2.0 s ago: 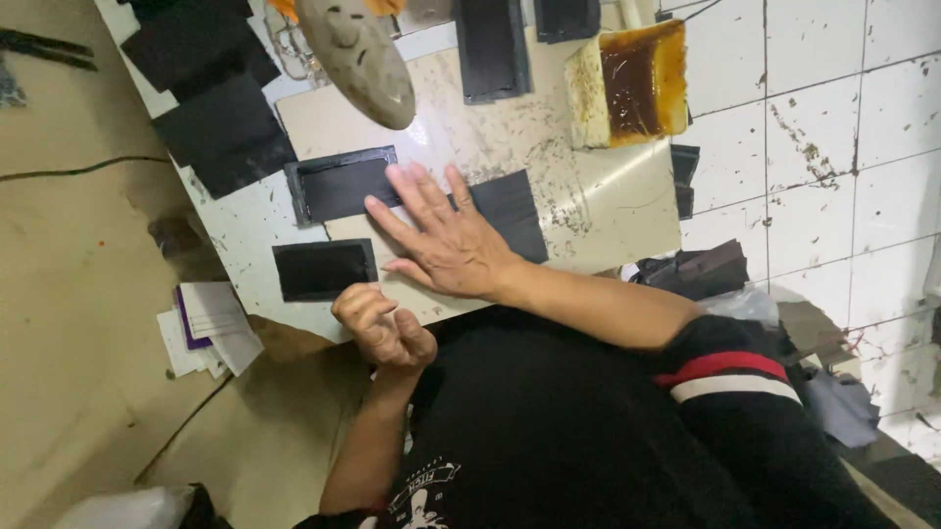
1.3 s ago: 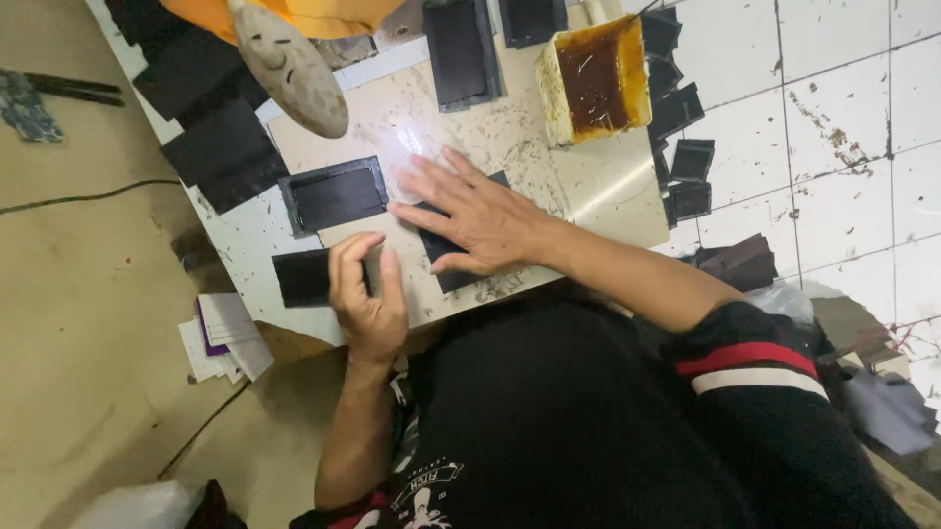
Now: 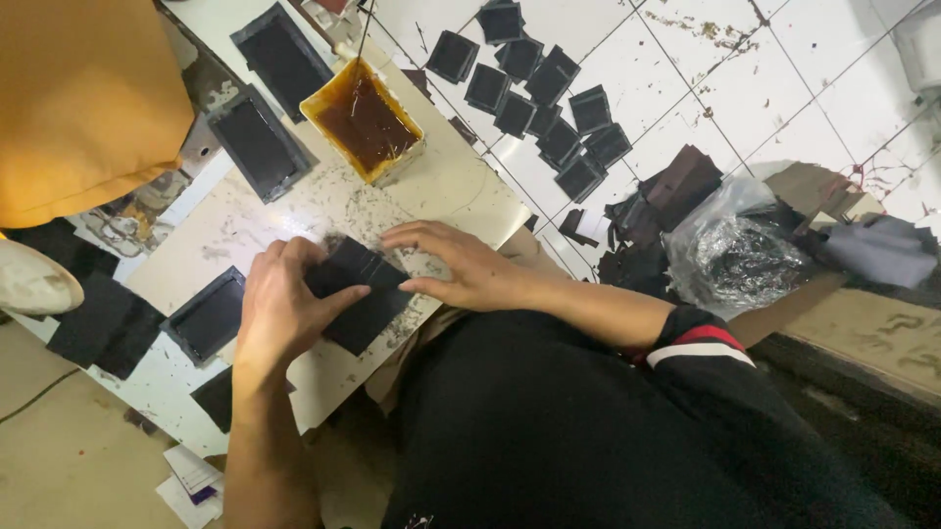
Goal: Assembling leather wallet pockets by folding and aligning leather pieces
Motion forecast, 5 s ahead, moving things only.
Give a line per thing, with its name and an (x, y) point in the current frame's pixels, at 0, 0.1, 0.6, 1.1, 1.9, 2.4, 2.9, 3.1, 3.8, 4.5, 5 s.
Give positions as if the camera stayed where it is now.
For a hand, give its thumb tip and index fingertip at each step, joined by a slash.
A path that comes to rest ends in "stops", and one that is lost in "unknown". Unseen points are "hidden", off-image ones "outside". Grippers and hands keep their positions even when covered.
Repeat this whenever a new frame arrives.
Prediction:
black leather card-slot assembly: (357, 294) (362, 296) (424, 339) (602, 156) hidden hidden hidden hidden hidden hidden hidden
black leather pocket piece: (257, 143) (257, 143) (257, 143) (257, 143) (257, 143) (257, 143) (273, 213) (328, 230) (415, 292) (383, 297) (380, 294)
black slotted leather panel: (107, 326) (107, 326) (107, 326) (107, 326) (107, 326) (107, 326) (108, 304) (81, 327) (339, 275) stops
left hand: (362, 297)/(321, 263) (363, 309)/(329, 274) (394, 353)/(394, 335) (408, 309)/(397, 301) (354, 288)/(351, 295) (306, 314)/(295, 312) (95, 315)/(40, 304) (56, 365)/(59, 359) (356, 331)/(339, 303) (332, 336)/(338, 347) (325, 331)/(333, 342)
right hand: (400, 286)/(379, 240) (406, 283)/(386, 236) (461, 328)/(437, 320) (620, 160)/(620, 152) (429, 234)/(435, 235) (241, 214)/(245, 210) (285, 227)/(271, 220) (346, 239)/(331, 235) (439, 282)/(448, 263) (393, 258)/(401, 231) (390, 257)/(399, 233)

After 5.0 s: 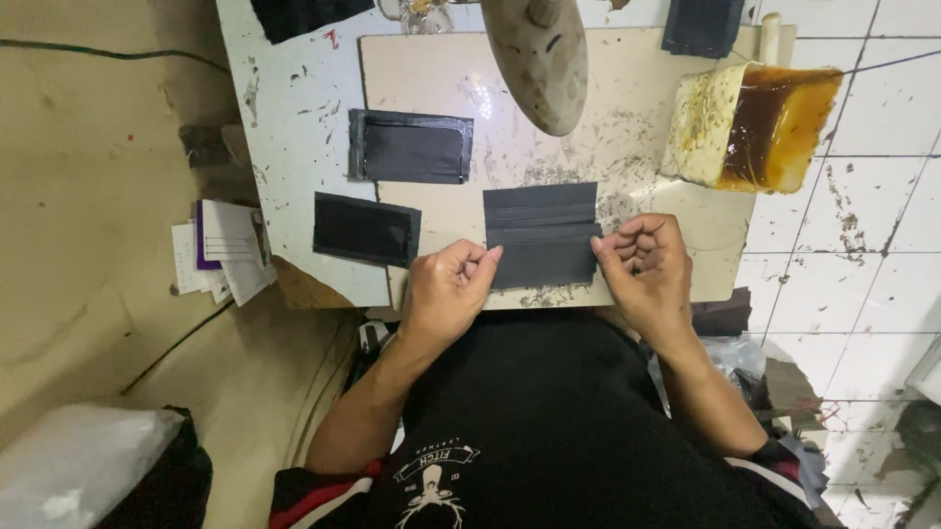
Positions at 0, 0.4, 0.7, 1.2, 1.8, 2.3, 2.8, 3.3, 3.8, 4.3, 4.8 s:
right hand: (597, 241)/(627, 231) (596, 240)/(626, 232) (596, 240)/(624, 233) (596, 241)/(623, 232) (597, 241)/(614, 226) (598, 239)/(607, 221) (595, 238)/(599, 218) (593, 236)/(596, 217) (592, 237)/(595, 216) (595, 236)/(597, 217) (597, 239)/(616, 212)

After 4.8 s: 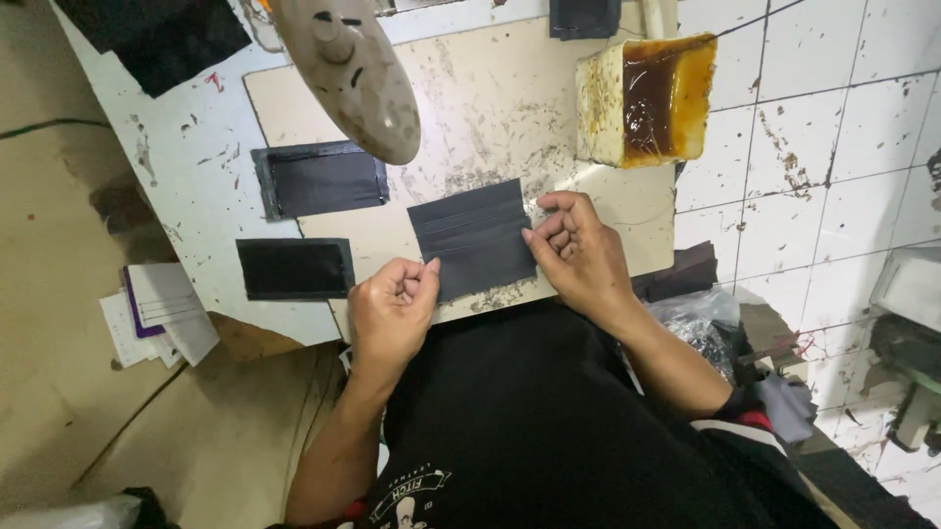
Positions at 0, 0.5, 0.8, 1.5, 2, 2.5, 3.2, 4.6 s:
left hand: (431, 266)/(430, 284) (430, 263)/(430, 283) (432, 263)/(430, 285) (432, 261)/(427, 282) (432, 266)/(421, 291) (437, 278)/(429, 264) (443, 271)/(434, 243) (452, 270)/(438, 239)
right hand: (531, 235)/(544, 205) (529, 236)/(544, 207) (531, 236)/(545, 207) (518, 258)/(515, 247) (519, 255)/(522, 243) (526, 256)/(525, 249) (523, 248)/(527, 246) (534, 252)/(536, 242)

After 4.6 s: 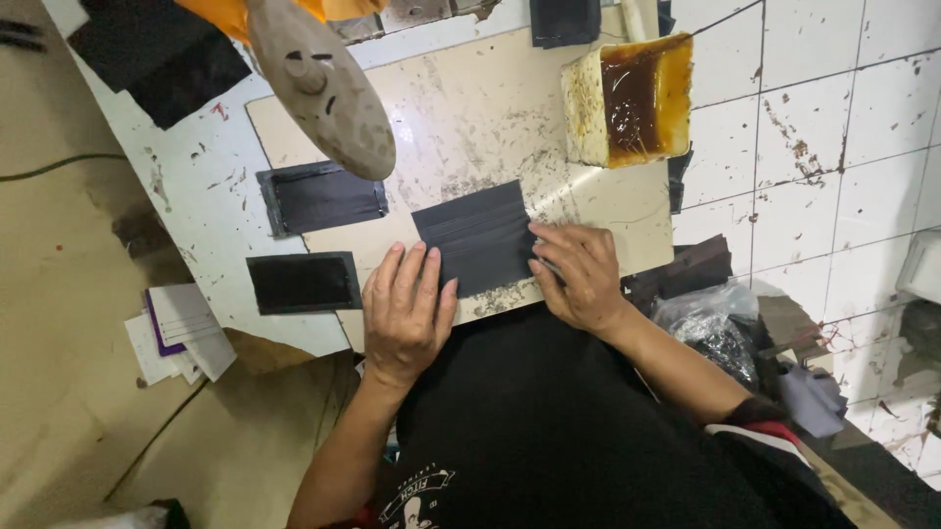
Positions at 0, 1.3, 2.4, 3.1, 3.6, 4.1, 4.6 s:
black leather pocket piece: (482, 259) (485, 260) (485, 261) (479, 277) (516, 253) (496, 272) (492, 273)
black slotted leather panel: (470, 217) (471, 219) (473, 219) (456, 246) (509, 217) (498, 229) (491, 236)
left hand: (452, 280)/(436, 251) (446, 279)/(436, 260) (452, 279)/(441, 251) (420, 297)/(410, 330) (378, 309)/(380, 309) (486, 213)/(473, 201) (467, 233)/(464, 227)
right hand: (531, 258)/(533, 249) (536, 249)/(541, 242) (522, 255)/(527, 244) (415, 215)/(416, 147) (390, 289)/(368, 226) (587, 234)/(548, 197) (594, 226)/(556, 199)

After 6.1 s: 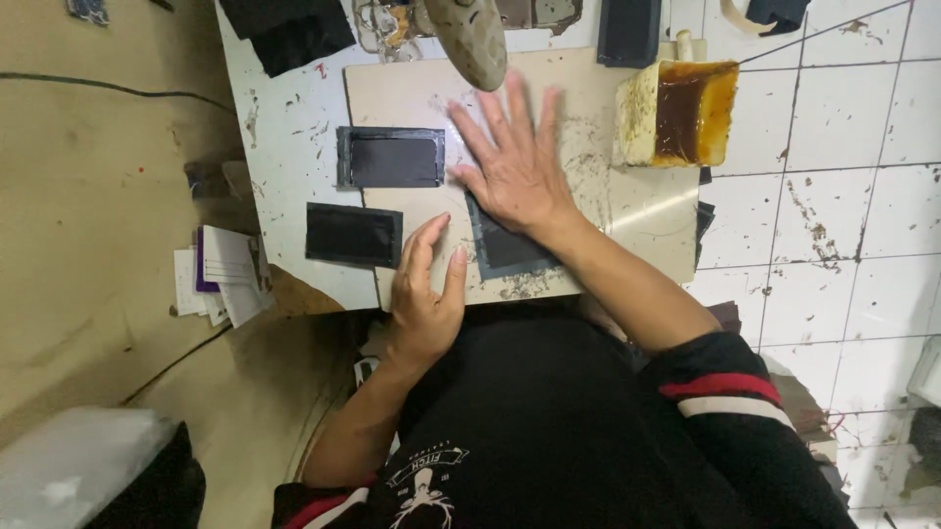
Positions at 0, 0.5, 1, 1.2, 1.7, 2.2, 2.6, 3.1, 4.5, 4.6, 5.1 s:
black leather pocket piece: (515, 250) (494, 255) (504, 251) (497, 260) (507, 250) (576, 279) (817, 263) (738, 214) hidden hidden hidden
black slotted leather panel: (497, 229) (477, 232) (489, 224) (525, 216) (505, 217) (591, 278) (855, 245) (742, 210) hidden hidden hidden
black slotted leather panel: (301, 37) (301, 37) (301, 37) (301, 37) (301, 37) (301, 37) (301, 37) (301, 37) outside (307, 2) (306, 8)
left hand: (458, 253)/(445, 218) (449, 249)/(433, 216) (470, 259)/(444, 217) (436, 261)/(411, 225) (454, 256)/(418, 204) (575, 278)/(589, 232) (608, 263)/(624, 226) (597, 239)/(602, 212) (284, 0)/outside outside outside
right hand: (448, 171)/(452, 101) (438, 169)/(445, 96) (476, 144)/(481, 75) (411, 201)/(409, 136) (544, 192)/(543, 159) (594, 280)/(609, 248) (850, 279)/(859, 283) (795, 249)/(799, 248) (486, 151)/(489, 133) (494, 139)/(499, 108) (534, 34)/(582, 1)

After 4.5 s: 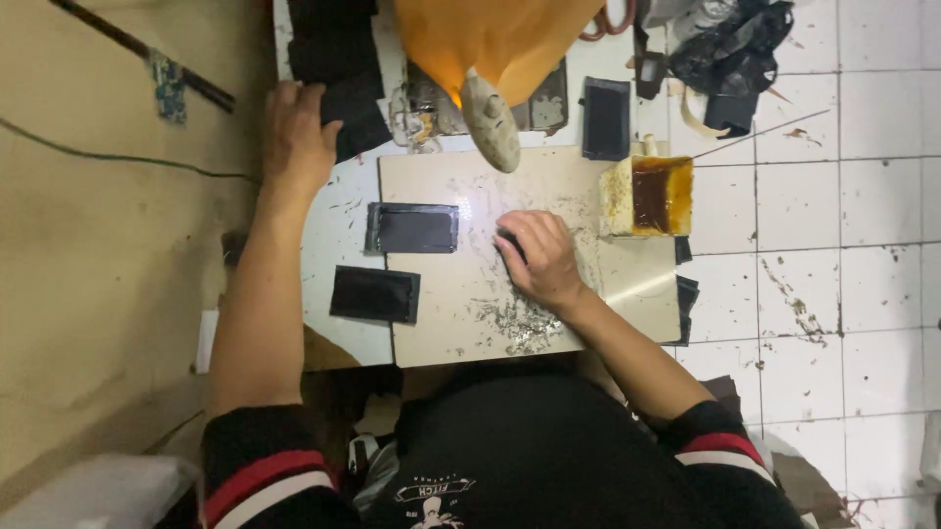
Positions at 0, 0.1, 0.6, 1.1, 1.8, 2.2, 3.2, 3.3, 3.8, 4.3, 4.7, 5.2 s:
black leather pocket piece: (606, 119) (606, 119) (606, 119) (606, 110) (563, 270) (537, 312) (535, 322) (533, 319) stops
black slotted leather panel: (353, 121) (353, 123) (352, 128) (392, 181) (524, 291) (524, 291) (524, 291) (524, 291) (525, 291) (526, 292) (524, 290) (518, 291)
left hand: (336, 122)/(322, 88) (335, 121)/(318, 87) (325, 111)/(322, 105) (360, 161)/(367, 147) (541, 293)/(502, 239) (523, 311)/(514, 299) (493, 321)/(488, 326) (490, 320)/(486, 325) (485, 315)/(480, 324) stops
right hand: (496, 237)/(498, 223) (502, 228)/(506, 204) (532, 149)/(569, 126) (536, 143)/(583, 124) (595, 275)/(590, 269) (593, 301)/(613, 281) (577, 320)/(600, 307) (575, 316)/(596, 305) (572, 314)/(592, 306) stops

